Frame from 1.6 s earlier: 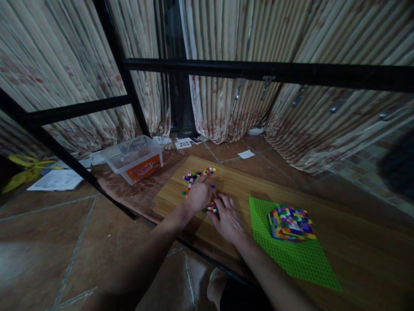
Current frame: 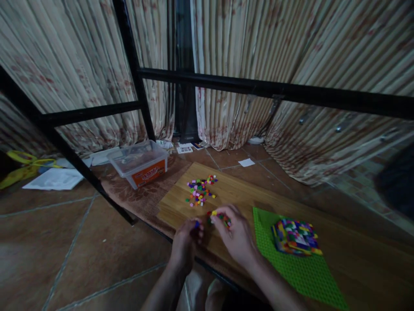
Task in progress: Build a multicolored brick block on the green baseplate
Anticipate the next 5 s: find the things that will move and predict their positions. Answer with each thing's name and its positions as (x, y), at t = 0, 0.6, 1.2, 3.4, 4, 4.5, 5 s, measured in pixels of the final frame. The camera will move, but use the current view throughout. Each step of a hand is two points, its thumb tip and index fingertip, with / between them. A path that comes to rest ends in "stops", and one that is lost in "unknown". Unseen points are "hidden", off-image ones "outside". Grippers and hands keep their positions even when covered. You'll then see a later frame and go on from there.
handful of small multicolored bricks: (226, 220) (226, 220) (215, 217) (217, 216) (217, 214) (220, 213) (222, 213)
small blue brick: (197, 225) (195, 254) (195, 252) hidden hidden hidden hidden
small yellow brick: (214, 213) (191, 259) (192, 256) hidden hidden hidden hidden
left hand: (198, 220)/(201, 222) (197, 241)/(200, 237) (198, 238)/(202, 235) (220, 215)/(222, 215) unknown
right hand: (214, 215)/(213, 215) (221, 234)/(232, 212) (213, 218)/(211, 208) (222, 206)/(225, 210) stops

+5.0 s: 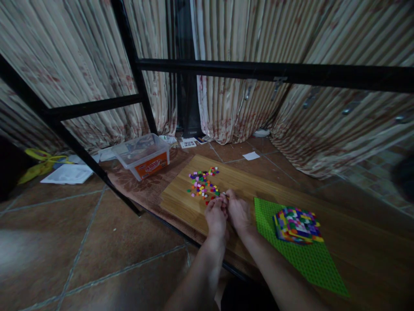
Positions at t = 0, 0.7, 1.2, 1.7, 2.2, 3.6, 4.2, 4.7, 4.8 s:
handful of small multicolored bricks: (222, 201) (224, 204) (202, 216) (198, 224) hidden (206, 272) (204, 271) (216, 285) (220, 286)
left hand: (223, 197)/(225, 202) (217, 196)/(222, 197) (201, 204)/(204, 201) (196, 213)/(200, 209) unknown
right hand: (224, 196)/(226, 199) (231, 193)/(227, 198) (232, 197)/(229, 198) (218, 212)/(224, 198) (215, 227)/(209, 220) (214, 277)/(208, 267) (215, 273)/(206, 257) (229, 261)/(221, 250) (231, 262)/(222, 251)

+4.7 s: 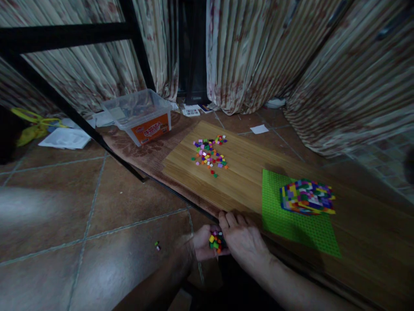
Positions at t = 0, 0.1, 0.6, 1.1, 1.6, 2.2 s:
left hand: (222, 230)/(226, 231) (224, 232)/(227, 231) (226, 233)/(230, 235) (230, 235)/(239, 241) stops
right hand: (230, 224)/(223, 215) (232, 225)/(224, 216) (235, 230)/(225, 220) (236, 224)/(230, 222) (240, 227)/(242, 229) (240, 226)/(237, 228)

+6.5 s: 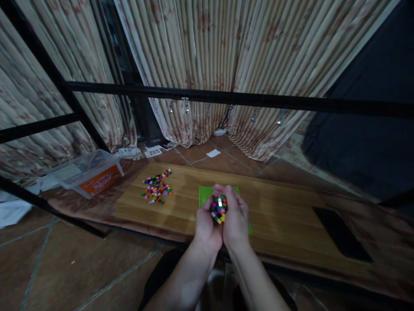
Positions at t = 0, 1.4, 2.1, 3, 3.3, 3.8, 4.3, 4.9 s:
handful of small multicolored bricks: (219, 209) (207, 185) (203, 189) (215, 192) (216, 191) (207, 189) stops
left hand: (213, 197)/(218, 194) (203, 176)/(205, 171) (203, 180)/(205, 179) (228, 185)/(224, 195) (230, 186)/(229, 195) (215, 177)/(212, 182) stops
right hand: (227, 188)/(217, 189) (232, 178)/(232, 178) (238, 187)/(238, 184) (229, 185)/(229, 181) (229, 185)/(229, 187) (235, 193)/(235, 192) (229, 195)/(230, 194) (233, 191)/(234, 196)

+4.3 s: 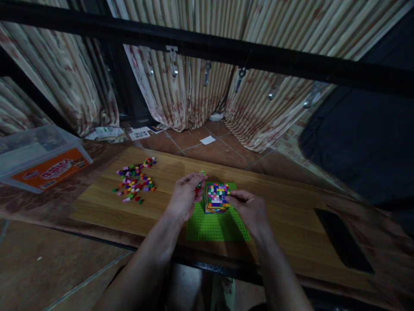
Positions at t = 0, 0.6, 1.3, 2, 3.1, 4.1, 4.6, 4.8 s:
handful of small multicolored bricks: (198, 189) (197, 190) (201, 192) (214, 203) (197, 191) (202, 193) (204, 195) (209, 195)
left hand: (209, 174)/(206, 178) (207, 174)/(205, 179) (211, 177)/(208, 183) (228, 190)/(225, 196) (207, 180)/(209, 181) (211, 181)/(214, 184) (214, 180)/(216, 186) (214, 178)/(219, 187)
right hand: (226, 196)/(227, 194) (232, 192)/(231, 196) (227, 193)/(229, 195) (232, 191)/(228, 182) (230, 202)/(228, 196) (227, 196)/(229, 198) (229, 194)/(229, 199) (237, 188)/(233, 191)

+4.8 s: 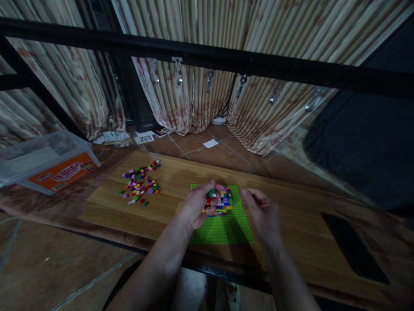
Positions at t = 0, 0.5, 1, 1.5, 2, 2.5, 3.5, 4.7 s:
handful of small multicolored bricks: (212, 198) (214, 202) (214, 203) (218, 204) (214, 204) (202, 196) (197, 195) (200, 198)
small green brick: hidden (217, 196) (218, 194) (226, 190) (227, 192) (235, 189) (227, 197) hidden
left hand: (217, 181)/(222, 189) (219, 178)/(222, 196) (220, 182)/(222, 195) (228, 190)/(224, 200) (227, 193)/(226, 198) (212, 184)/(214, 189) (205, 183)/(208, 187) (211, 187)/(213, 191)
right hand: (241, 191)/(236, 193) (223, 202)/(215, 191) (226, 197)/(218, 193) (230, 194)/(224, 191) (229, 195)/(226, 192) (237, 193)/(232, 192) (231, 200)/(223, 198) (233, 194)/(237, 194)

